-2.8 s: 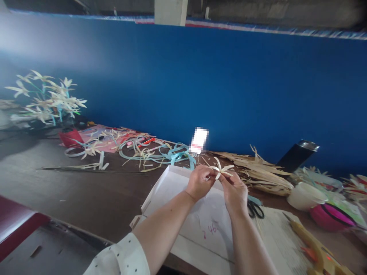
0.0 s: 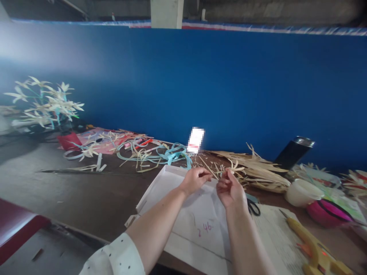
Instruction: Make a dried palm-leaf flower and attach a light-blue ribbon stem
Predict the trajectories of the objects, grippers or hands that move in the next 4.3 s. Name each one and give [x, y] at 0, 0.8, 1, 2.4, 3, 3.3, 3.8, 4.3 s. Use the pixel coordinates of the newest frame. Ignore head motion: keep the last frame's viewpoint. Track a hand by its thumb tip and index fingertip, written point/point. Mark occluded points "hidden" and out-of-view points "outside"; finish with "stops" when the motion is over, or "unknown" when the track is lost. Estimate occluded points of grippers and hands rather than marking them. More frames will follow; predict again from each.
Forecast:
small dried palm-leaf flower: [234, 170] [227, 167] [230, 167] [210, 167] [212, 167] [215, 172] stops
left hand: [213, 175]/[212, 176] [197, 163]/[201, 158] [184, 159]/[186, 150] [210, 170]/[210, 168] [210, 169]/[210, 169] [213, 174]/[212, 173] stops
right hand: [227, 169]/[227, 169] [221, 169]/[223, 170] [224, 169]/[226, 170] [210, 172]/[209, 169] [219, 169]/[217, 167] [220, 169]/[219, 169] stops

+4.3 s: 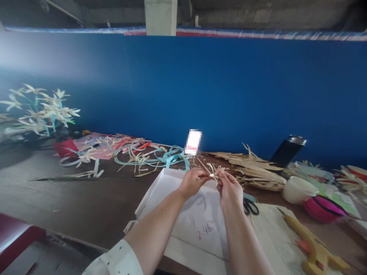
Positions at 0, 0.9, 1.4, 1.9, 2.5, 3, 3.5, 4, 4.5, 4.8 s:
small dried palm-leaf flower: [214, 174] [201, 165] [201, 164] [201, 163] [207, 167] [206, 170] [214, 174] [212, 173] stops
black-handled scissors: [248, 204] [243, 201] hidden hidden [254, 199] [249, 204] [243, 214] stops
left hand: [211, 177]/[211, 177] [202, 170]/[203, 168] [200, 167]/[202, 167] [201, 168]/[202, 167] [204, 173]/[205, 170] [204, 172]/[205, 173] [208, 178]/[212, 177] [207, 177]/[212, 177] [208, 177]/[213, 176] [207, 175]/[211, 174]
right hand: [218, 170]/[219, 171] [251, 203]/[252, 203] unknown

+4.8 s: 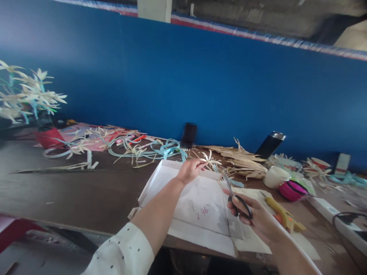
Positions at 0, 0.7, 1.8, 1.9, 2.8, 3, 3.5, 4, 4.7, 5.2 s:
small dried palm-leaf flower: [209, 160] [210, 164] [211, 164] [211, 164] [212, 165] [213, 167] [214, 168] stops
left hand: [205, 164]/[207, 164] [205, 167]/[208, 167] [206, 167]/[208, 170] [206, 167]/[208, 169] [207, 168]/[208, 170] [207, 170]/[209, 170] [208, 171]/[210, 171] stops

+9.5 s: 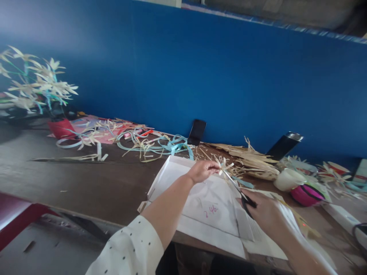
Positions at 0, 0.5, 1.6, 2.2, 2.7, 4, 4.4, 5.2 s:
black-handled scissors: [242, 195] [243, 195] [243, 197] [242, 196] [241, 195] [241, 193] [242, 193] [251, 190]
right hand: [243, 197]/[240, 189] [241, 198]/[240, 191] [238, 200]/[238, 194] [238, 199]/[238, 192] [241, 197]/[239, 189] [244, 196]/[241, 188] [243, 195]/[242, 188] [242, 190]/[242, 185]

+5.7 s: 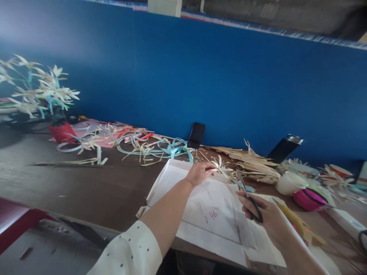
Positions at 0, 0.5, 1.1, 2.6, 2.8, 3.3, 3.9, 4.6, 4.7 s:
black-handled scissors: [248, 196] [243, 196] [244, 195] [249, 197] [249, 203] [248, 206] [237, 191] stops
right hand: [242, 196]/[238, 193] [238, 197]/[234, 194] [236, 195]/[233, 192] [240, 199]/[241, 194] [240, 204]/[250, 204] [238, 210]/[251, 214] [230, 190]/[231, 190] stops

